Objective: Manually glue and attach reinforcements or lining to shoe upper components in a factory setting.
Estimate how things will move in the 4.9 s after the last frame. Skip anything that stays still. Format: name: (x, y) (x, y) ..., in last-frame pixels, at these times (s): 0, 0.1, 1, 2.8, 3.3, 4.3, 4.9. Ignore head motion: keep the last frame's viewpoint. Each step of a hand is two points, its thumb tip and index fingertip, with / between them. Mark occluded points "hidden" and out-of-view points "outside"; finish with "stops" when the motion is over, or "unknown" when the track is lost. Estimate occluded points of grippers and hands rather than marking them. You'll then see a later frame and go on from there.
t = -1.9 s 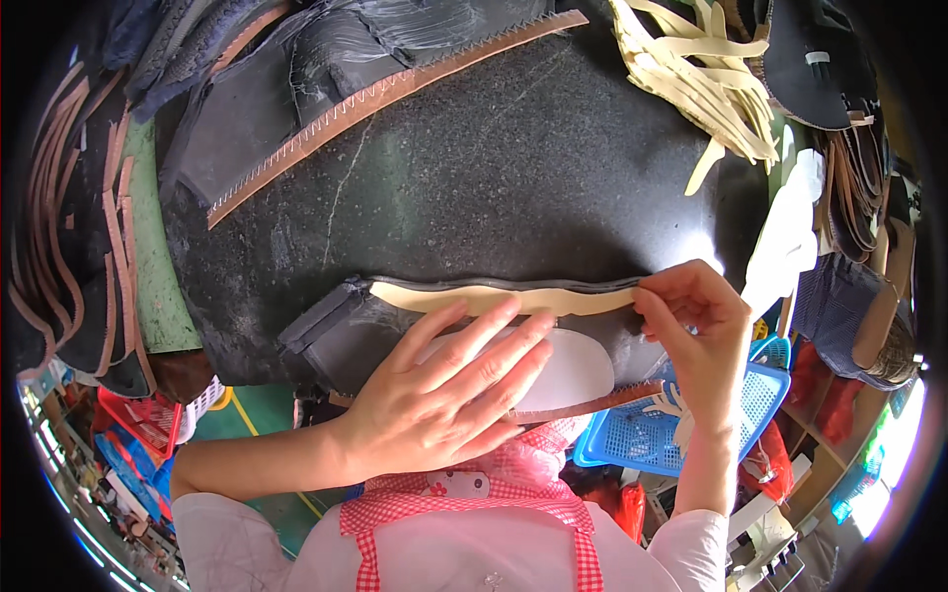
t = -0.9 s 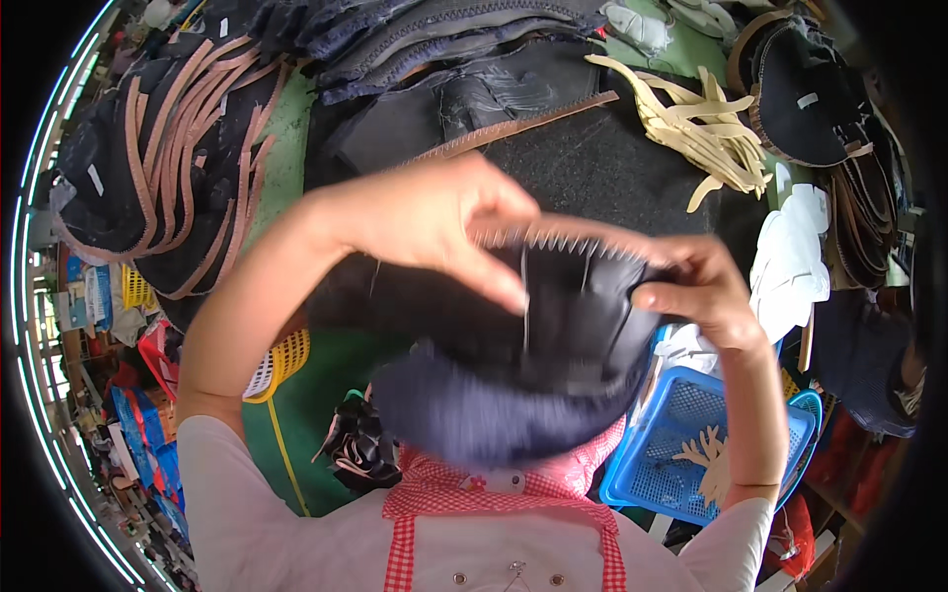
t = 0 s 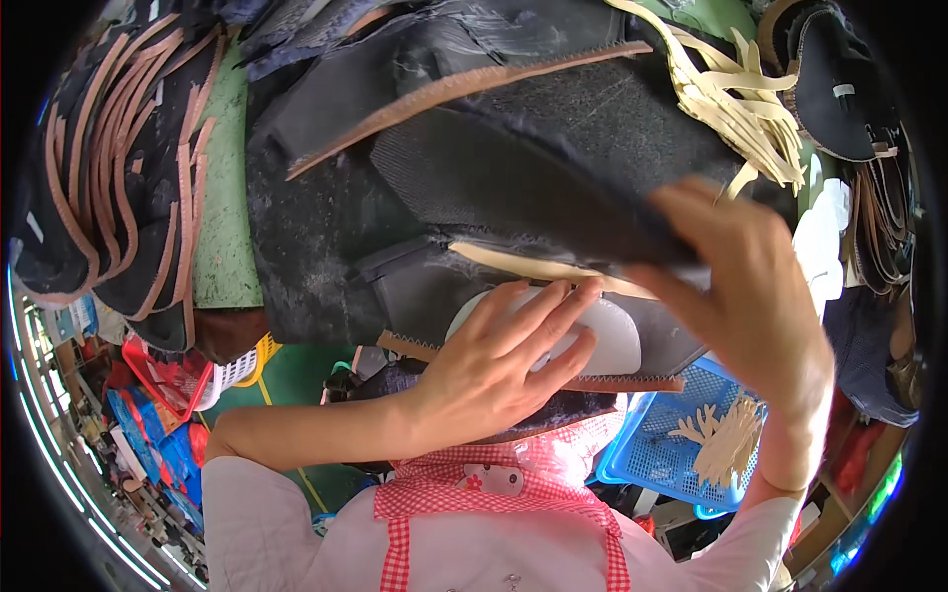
black fur-lined shoe upper with brown trim: (533, 289) (541, 331) (518, 322) (520, 407) (494, 392) stops
black fur-lined shoe upper with brown trim: (444, 52) (444, 52) (444, 52) (444, 52) (444, 52) (444, 52) (472, 43)
white notched heel reinforcement: hidden hidden hidden hidden hidden (749, 298) (781, 197)
left hand: (552, 376)/(584, 337) (541, 390)/(567, 354) (425, 225)/(452, 215) (515, 469)/(567, 419) (747, 373)/(786, 338) (689, 282)/(714, 251) (470, 55)/outside
right hand: (656, 289)/(657, 223) (636, 356)/(631, 317) (584, 362)/(522, 290) (642, 383)/(636, 375) (778, 307)/(800, 279) (870, 287)/(871, 273) (785, 260)/(772, 231)

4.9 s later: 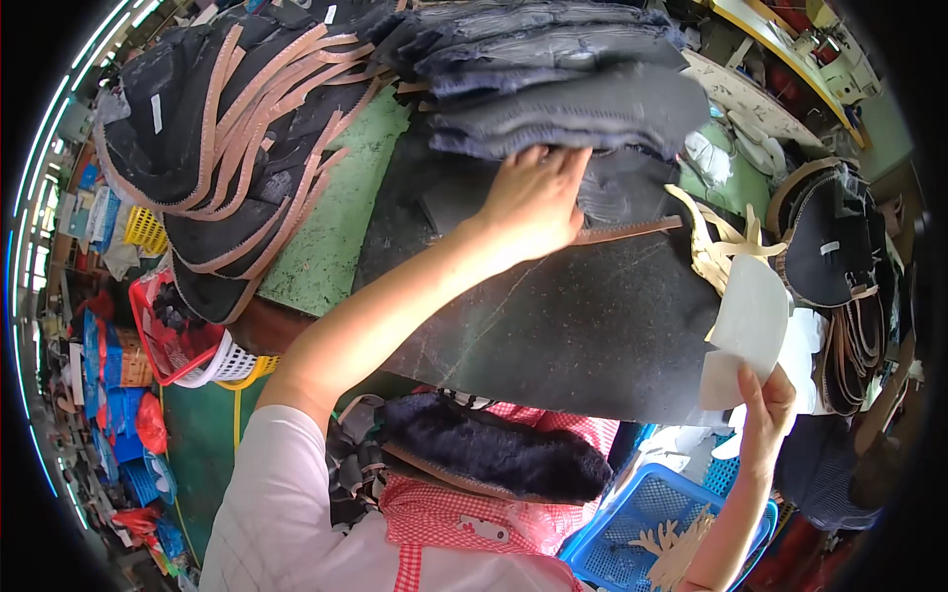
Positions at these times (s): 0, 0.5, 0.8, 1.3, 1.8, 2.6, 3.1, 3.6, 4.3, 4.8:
black fur-lined shoe upper with brown trim: (570, 192) (519, 313) (467, 336) (586, 324) (618, 314) (555, 418) (571, 408) (555, 391) (565, 309) (543, 416)
white notched heel reinforcement: (747, 329) (666, 308) (566, 369) (645, 371) (640, 347) (538, 441) (574, 437) (597, 370) (556, 362) (540, 424)
left hand: (563, 199)/(582, 143) (495, 344)/(514, 332) (462, 367)/(451, 350) (543, 390)/(559, 383) (567, 422)/(577, 400) (502, 455)/(516, 425) (545, 432)/(537, 407) (566, 363)/(551, 352) (549, 493)/(563, 476) (584, 372)/(622, 325)
right hand: (743, 371)/(737, 353) (682, 341)/(658, 329) (589, 395)/(566, 383) (607, 427)/(635, 381) (602, 398)/(629, 368) (602, 430)/(620, 400) (599, 429)/(609, 416) (617, 387)/(620, 369) (615, 368)/(638, 299) (717, 242)/(720, 229)

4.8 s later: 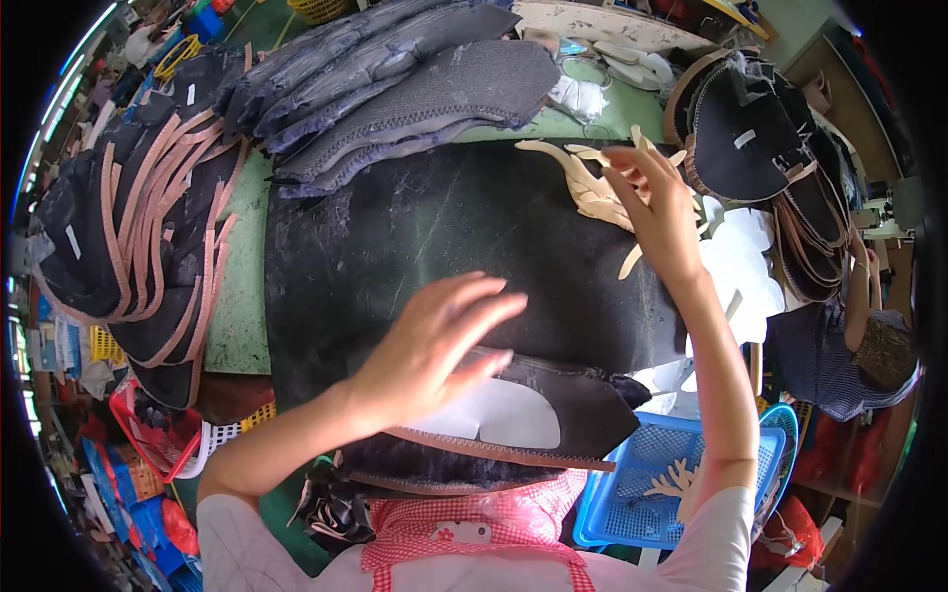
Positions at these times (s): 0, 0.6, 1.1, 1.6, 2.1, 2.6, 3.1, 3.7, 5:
black fur-lined shoe upper with brown trim: (489, 403) (489, 403) (489, 403) (489, 420) (488, 425) (502, 421) (495, 420) (502, 426) (470, 421)
white notched heel reinforcement: (486, 414) (486, 414) (486, 414) (499, 434) (494, 436) (506, 429) (556, 426) hidden hidden
beige wavy foam strip: hidden hidden (799, 161) (461, 387) (462, 372) (504, 382) (519, 376) hidden hidden
left hand: (494, 352)/(514, 294) (556, 181)/(559, 171) (509, 182)/(500, 161) (430, 434)/(456, 406) (431, 433)/(455, 407) (426, 426)/(464, 383) (500, 443)/(530, 407) (495, 413)/(510, 385) (378, 423)/(372, 378)
right hand: (599, 175)/(600, 160) (596, 156)/(582, 153) (785, 169)/(771, 167) (479, 397)/(491, 388) (475, 378)/(481, 369) (554, 390)/(559, 377) (615, 376)/(619, 365) (572, 402)/(575, 387) (519, 432)/(514, 420)

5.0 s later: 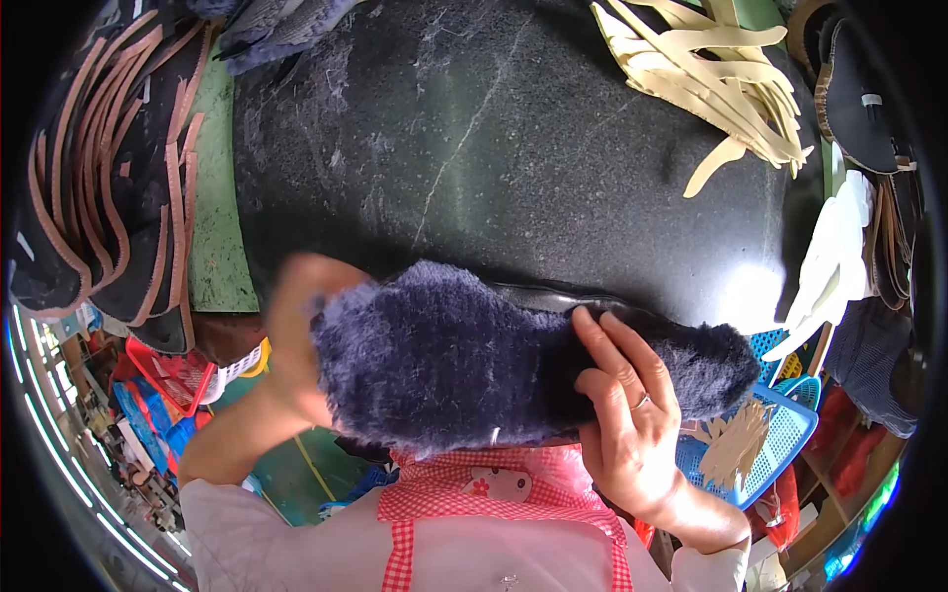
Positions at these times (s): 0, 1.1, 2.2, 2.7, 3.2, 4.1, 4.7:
black fur-lined shoe upper with brown trim: (526, 363) (483, 344) (534, 372) (502, 364) (498, 413) (515, 398) (515, 398)
white notched heel reinforcement: hidden hidden hidden hidden hidden (884, 332) (833, 259)
left hand: (408, 377)/(398, 312) (504, 433)/(562, 342) (513, 393)/(561, 355) (391, 372)/(433, 350) (477, 450)/(511, 431) (768, 313)/(791, 277) unknown
right hand: (592, 398)/(591, 386) (550, 407)/(519, 352) (696, 394)/(671, 365) (582, 424)/(557, 386) (557, 464)/(538, 444) (876, 362)/(875, 339) (857, 296)/(850, 265)

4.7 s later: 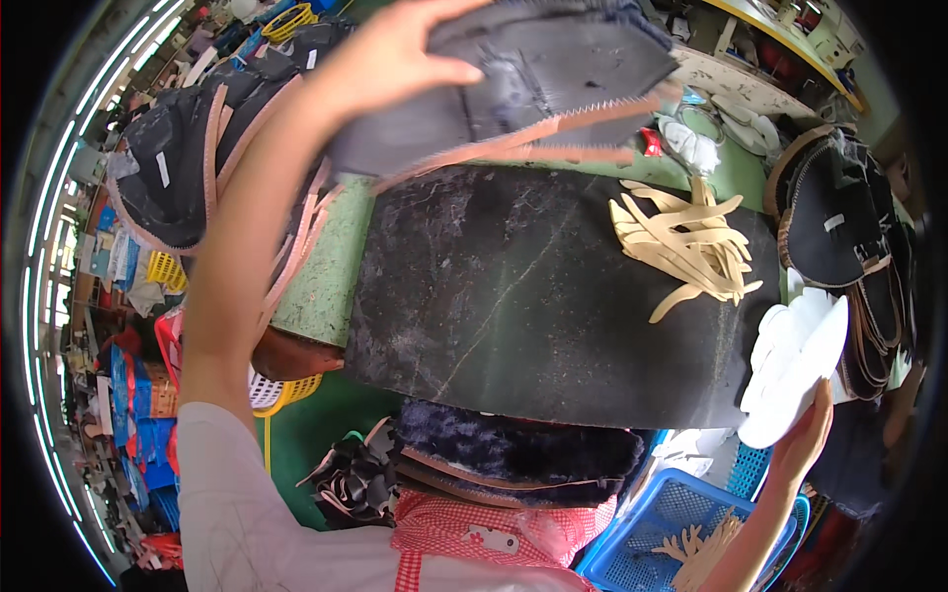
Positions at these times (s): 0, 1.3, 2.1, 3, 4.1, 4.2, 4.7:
black fur-lined shoe upper with brown trim: (504, 89) (418, 316) (498, 318) (511, 436) (509, 392) (511, 391) (533, 352)
white notched heel reinforcement: (800, 370) (657, 224) (533, 359) (510, 468) (532, 369) (534, 361) hidden
black fur-lined shoe upper with brown trim: (592, 126) (469, 168) stops
black fur-lined shoe upper with brown trim: (578, 148) (496, 250) stops
left hand: (471, 73)/outside (371, 333)/(353, 321) (407, 370)/(425, 352) (420, 472)/(443, 452) (500, 362)/(496, 340) (498, 367)/(495, 346) (471, 335)/(479, 325)
right hand: (822, 394)/(818, 372) (676, 217)/(648, 214) (500, 418)/(517, 374) (567, 415)/(605, 392) (570, 362)/(580, 360) (572, 360)/(583, 359) (581, 408)/(591, 360)

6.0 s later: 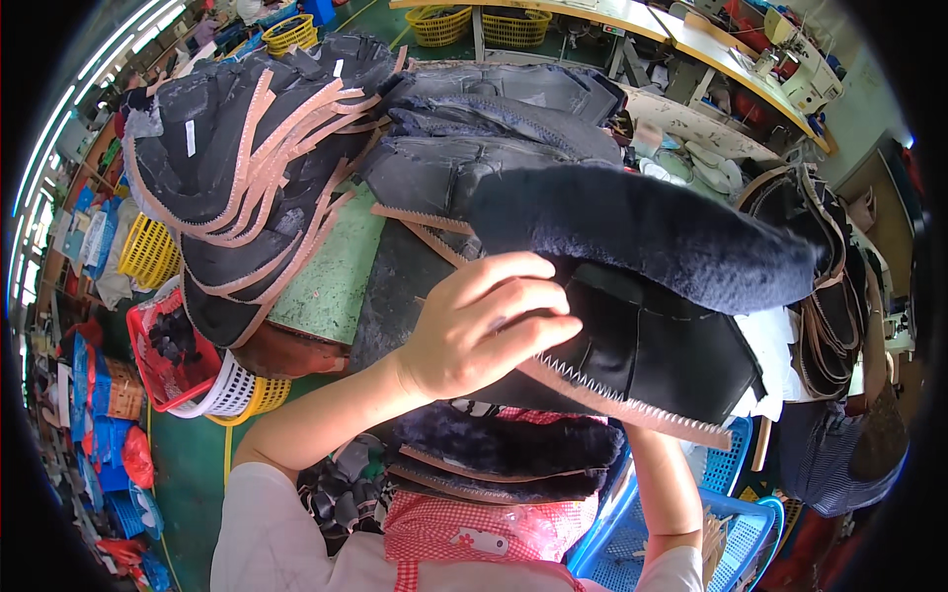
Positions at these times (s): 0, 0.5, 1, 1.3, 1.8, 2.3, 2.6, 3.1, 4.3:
black fur-lined shoe upper with brown trim: (615, 318) (624, 226) (550, 407) (550, 417) (550, 417) (550, 417) (550, 417) (527, 421) (533, 423)
white notched heel reinforcement: hidden hidden (553, 415) (553, 420) (553, 420) (553, 420) (553, 420) (535, 427) (598, 430)
beige wavy foam strip: hidden hidden hidden (629, 245) (641, 250) (744, 277) (796, 319) (517, 367) (565, 385)
left hand: (548, 335)/(561, 325) (537, 336)/(544, 312) (521, 384)/(553, 333) (614, 312)/(628, 271) (603, 312)/(617, 264) (604, 309)/(616, 265) (589, 305)/(609, 273) (480, 426)/(508, 409) (553, 460)/(583, 411)
right hand: (582, 336)/(614, 281) (570, 301)/(622, 227) (607, 307)/(600, 304) (635, 252)/(642, 247) (627, 251)/(632, 240) (797, 261)/(788, 257) (811, 305)/(799, 288) (532, 371)/(537, 364) (647, 390)/(653, 384)

